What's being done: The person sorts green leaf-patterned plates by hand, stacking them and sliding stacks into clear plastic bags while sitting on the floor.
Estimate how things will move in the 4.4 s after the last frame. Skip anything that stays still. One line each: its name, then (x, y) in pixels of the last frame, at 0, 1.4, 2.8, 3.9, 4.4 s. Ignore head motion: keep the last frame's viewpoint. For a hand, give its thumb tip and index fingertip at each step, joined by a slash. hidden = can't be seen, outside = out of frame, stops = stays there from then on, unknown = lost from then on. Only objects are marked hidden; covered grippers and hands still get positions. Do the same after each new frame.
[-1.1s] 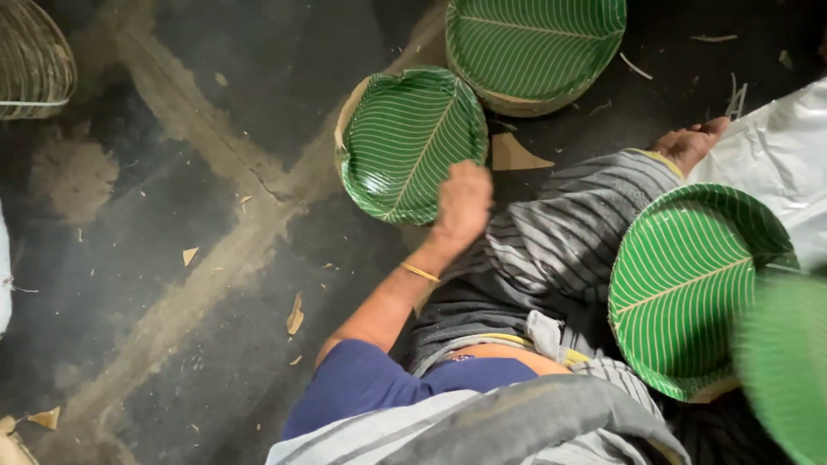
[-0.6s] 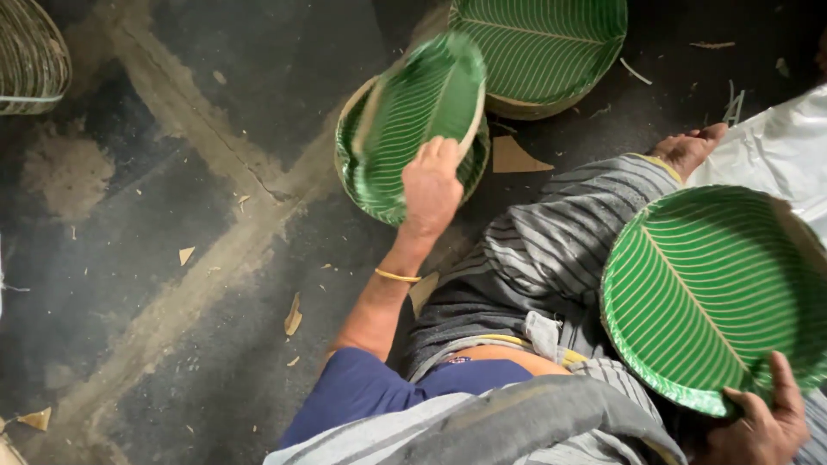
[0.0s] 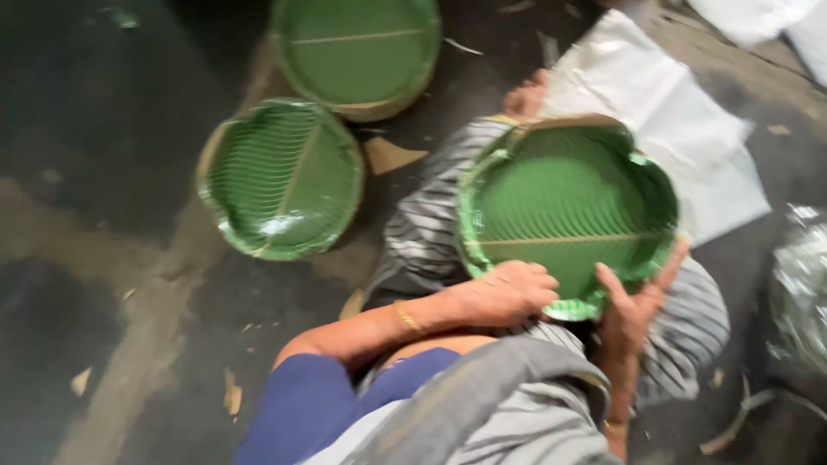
green leaf-patterned plate: (569, 217) (492, 174) (482, 187) (513, 212) (515, 214)
left hand: (542, 321)/(536, 309) (537, 243)/(536, 168) (541, 246)/(527, 170) (509, 124)/(485, 118) (541, 140)/(512, 115)
right hand: (600, 278)/(631, 251) (570, 177)/(575, 189) (557, 165)/(569, 143) (570, 243)/(564, 233) (568, 251)/(562, 233)

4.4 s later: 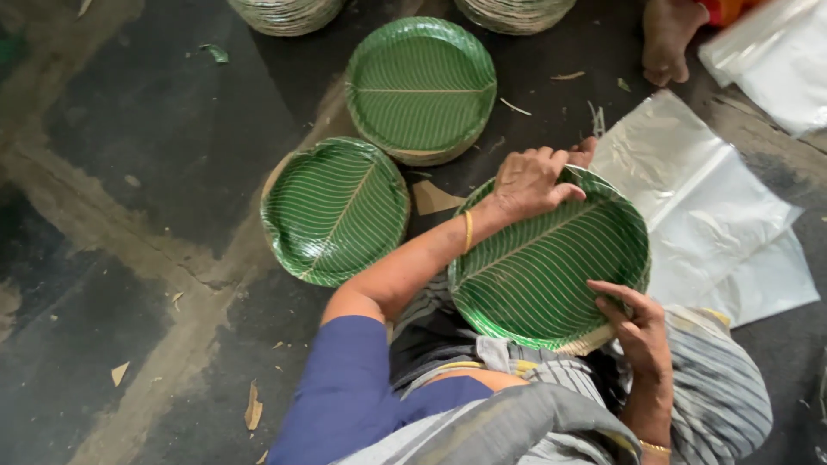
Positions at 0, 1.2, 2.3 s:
green leaf-patterned plate: (549, 258) (581, 256) (432, 88)
left hand: (581, 191)/(554, 165) (559, 145)/(550, 139) (570, 283)/(577, 270)
right hand: (598, 302)/(594, 283) (614, 323)/(629, 292) (733, 406)/(690, 374)

